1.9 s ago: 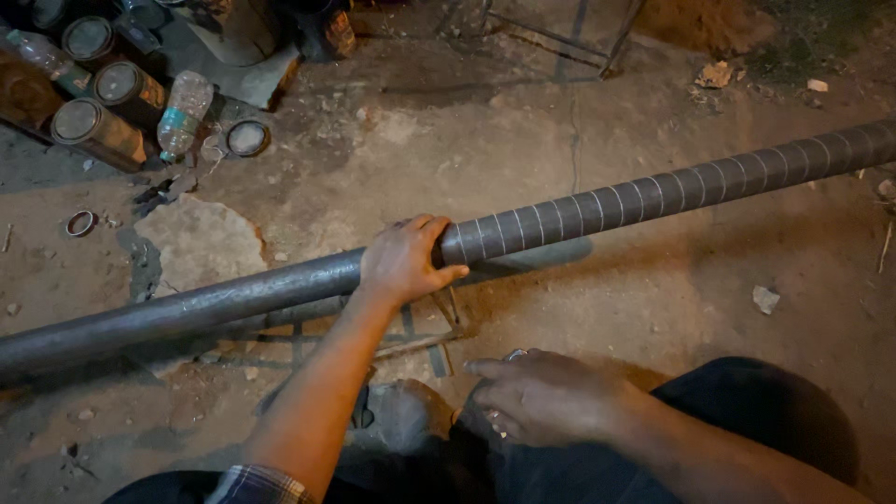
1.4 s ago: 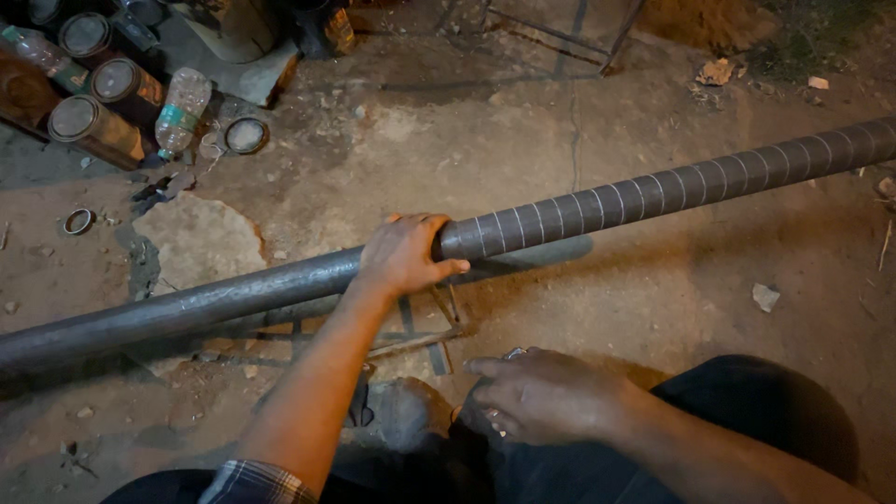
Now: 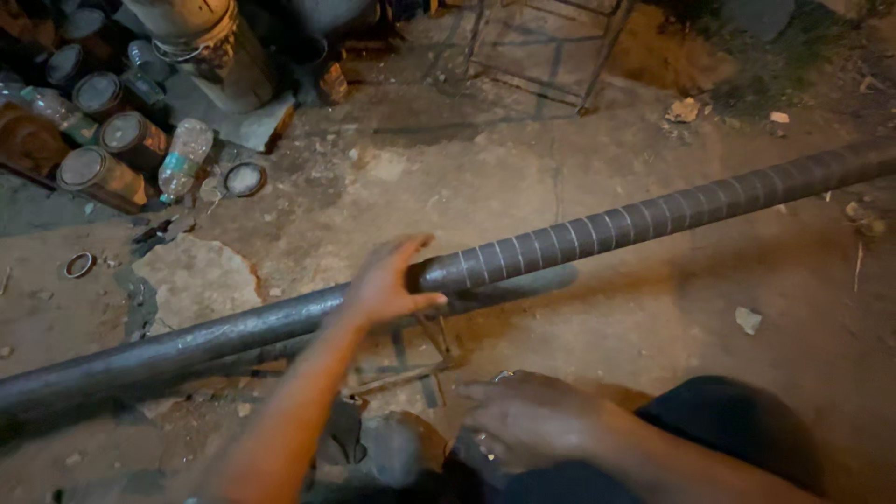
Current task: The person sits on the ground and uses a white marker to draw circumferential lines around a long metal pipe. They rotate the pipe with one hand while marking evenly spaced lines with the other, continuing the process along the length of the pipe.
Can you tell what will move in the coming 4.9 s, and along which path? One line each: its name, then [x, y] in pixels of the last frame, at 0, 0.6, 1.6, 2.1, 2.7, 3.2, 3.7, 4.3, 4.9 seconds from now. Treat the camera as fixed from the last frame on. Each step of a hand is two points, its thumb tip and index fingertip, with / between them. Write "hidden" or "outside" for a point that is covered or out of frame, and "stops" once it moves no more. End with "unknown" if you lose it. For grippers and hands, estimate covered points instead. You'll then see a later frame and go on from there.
long metal pipe with white lines: [437, 276] [436, 280] [434, 280] [438, 283] [441, 282] [445, 280] [443, 280] [447, 272] [456, 266]
small white chalk marker: [486, 448] [496, 453] [501, 470] hidden hidden hidden hidden [518, 396] [487, 394]
left hand: [443, 302]/[430, 230] [296, 355]/[298, 316] [400, 329]/[383, 262] [446, 312]/[428, 260] [448, 310]/[431, 257] [449, 308]/[433, 258] [452, 310]/[433, 258] [450, 305]/[435, 248] [283, 350]/[279, 285]
right hand: [486, 449]/[475, 433] [498, 454]/[490, 444] [501, 469]/[483, 448] [534, 467]/[525, 449] [545, 466]/[530, 453] [542, 475]/[536, 452] [549, 471]/[543, 449] [516, 392]/[520, 383] [494, 407]/[492, 396]

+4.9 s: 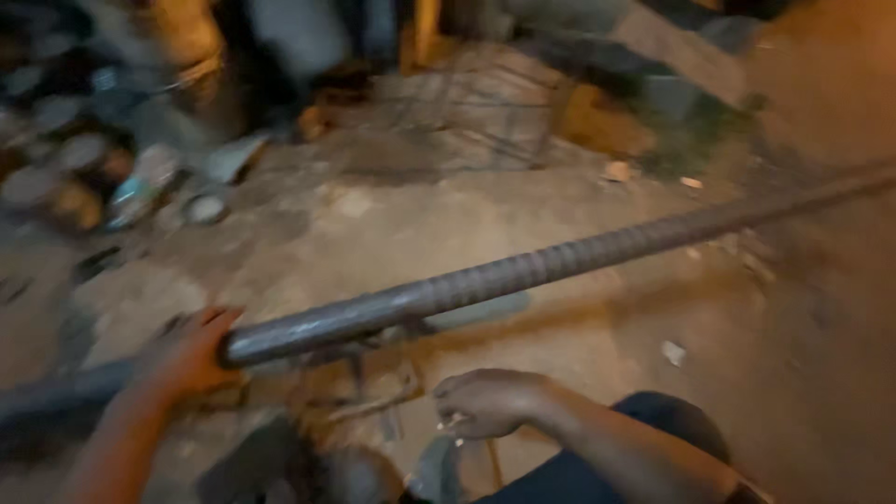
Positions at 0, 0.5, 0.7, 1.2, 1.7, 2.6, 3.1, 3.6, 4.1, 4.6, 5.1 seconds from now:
long metal pipe with white lines: [417, 300] [394, 308] [397, 307] [412, 299] [416, 298] [414, 298] stops
small white chalk marker: [447, 423] [448, 435] [449, 440] [451, 453] hidden hidden [459, 446] [457, 448] [457, 453] stops
left hand: [236, 383]/[237, 315] [272, 342]/[269, 293] [264, 344]/[261, 300] [254, 365]/[252, 320] [271, 366]/[263, 301] [260, 380]/[259, 303] [245, 356]/[250, 321] [248, 377]/[242, 319] [253, 376]/[264, 314] [253, 354]/[247, 311] [235, 375]/[237, 322]
right hand: [454, 435]/[451, 425] [431, 449]/[428, 437] [435, 451]/[432, 439] [451, 456]/[450, 447] unknown

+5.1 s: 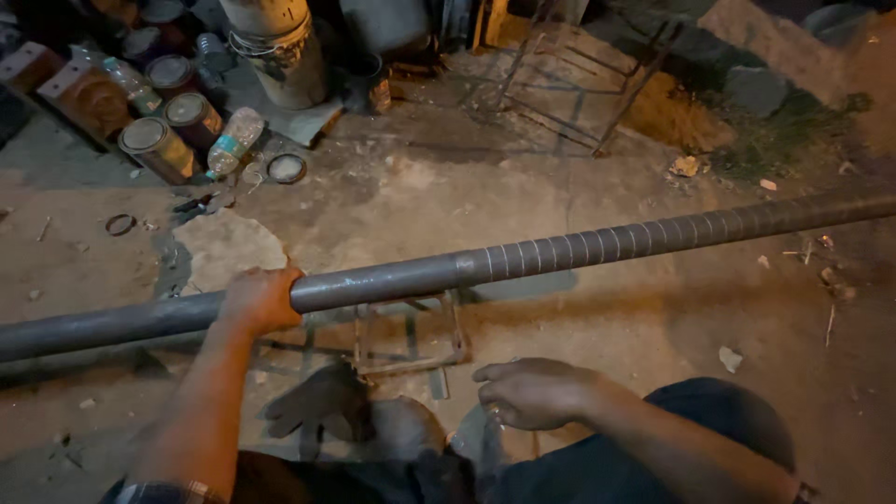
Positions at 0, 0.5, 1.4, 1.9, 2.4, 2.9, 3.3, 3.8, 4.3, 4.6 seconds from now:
long metal pipe with white lines: [466, 267] [466, 265] [494, 266] [484, 273] [483, 274] [483, 273] stops
small white chalk marker: [497, 417] [503, 420] [516, 244] [505, 255] [506, 256] [506, 259] [501, 255] [497, 249] stops
left hand: [307, 318]/[311, 272] [313, 300]/[313, 269] [348, 318]/[353, 283] [351, 327]/[353, 295] [350, 324]/[353, 293] [352, 320]/[354, 291] [347, 312]/[348, 289] [349, 312]/[347, 280] [343, 297]/[345, 284] [349, 319]/[342, 281]
right hand: [500, 421]/[491, 412] [504, 416]/[496, 410] [525, 244]/[518, 235] [508, 254]/[508, 250] [508, 255]/[510, 248] [508, 258]/[508, 251] [505, 257]/[506, 251] [498, 248]/[502, 247] stops

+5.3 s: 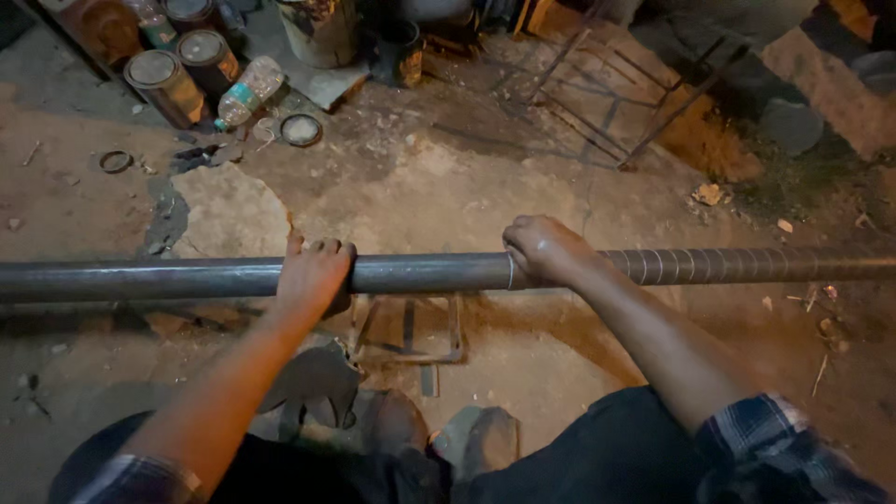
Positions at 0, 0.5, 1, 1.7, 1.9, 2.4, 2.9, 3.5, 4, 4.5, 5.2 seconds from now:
small white chalk marker: [508, 251] [508, 252] [508, 250] [507, 250] [506, 251] [504, 249] [501, 250] [500, 251] [499, 249] [503, 236] [531, 263]
left hand: [344, 264]/[348, 245] [345, 289]/[348, 264] [346, 308]/[351, 270] [345, 309]/[349, 269] [347, 305]/[351, 277] [344, 303]/[350, 261] [341, 273]/[349, 248] [339, 272]/[345, 258] [349, 307]/[349, 267] [344, 271]/[349, 254] [417, 303]/[429, 234]
right hand: [509, 248]/[510, 246] [508, 250]/[512, 247] [509, 249]/[510, 245] [506, 249]/[509, 246] [507, 251]/[510, 247] [505, 251]/[507, 246] [501, 249]/[504, 246] [502, 253]/[503, 248] [499, 251]/[501, 247] [503, 234]/[502, 227] [537, 262]/[533, 253]

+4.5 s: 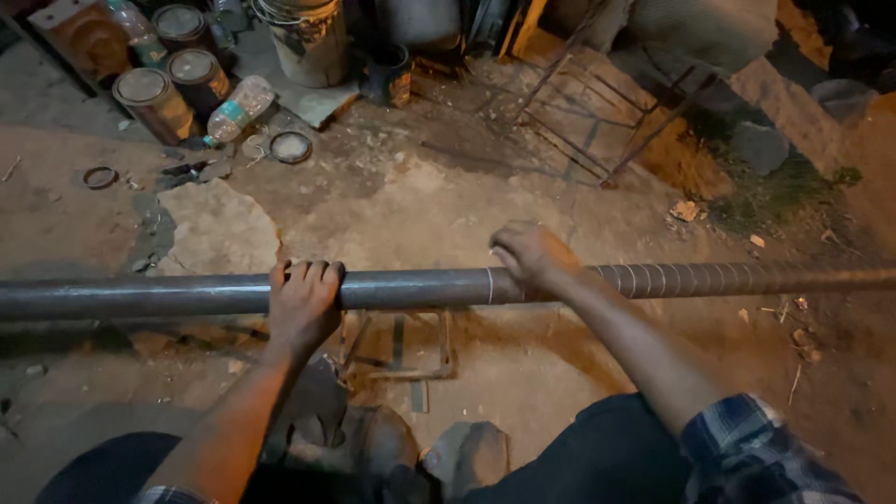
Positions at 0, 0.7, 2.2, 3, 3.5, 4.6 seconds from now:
small white chalk marker: [491, 252] [519, 279] hidden hidden hidden hidden
left hand: [334, 288]/[340, 270] [407, 319]/[419, 251] [481, 306]/[477, 284] [487, 268]/[482, 250] [473, 279]/[468, 257] [457, 293]/[458, 281]
right hand: [491, 251]/[491, 244] [525, 277]/[520, 269] [515, 324]/[505, 286] [492, 299]/[494, 258] [499, 326]/[500, 295] [501, 324]/[509, 274]

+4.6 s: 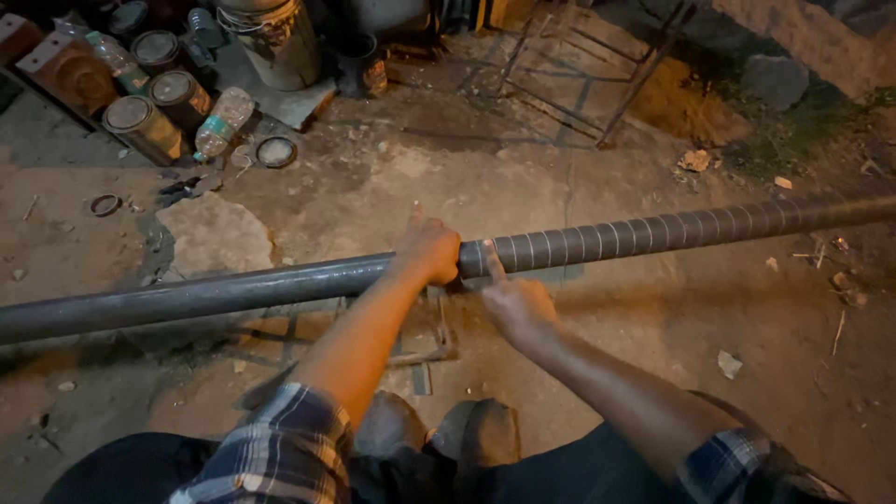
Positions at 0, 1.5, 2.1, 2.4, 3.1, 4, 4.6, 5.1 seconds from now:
left hand: [449, 273]/[450, 261] [448, 250]/[451, 249] [441, 259]/[446, 258] [442, 292]/[442, 278] [442, 279]/[445, 255] [446, 290]/[452, 242] stops
right hand: [496, 299]/[499, 247] [489, 308]/[492, 269] [490, 302]/[493, 287] [490, 299]/[494, 282] [487, 308]/[476, 282] [487, 308]/[474, 295] [491, 310]/[494, 312] [491, 308]/[494, 312]

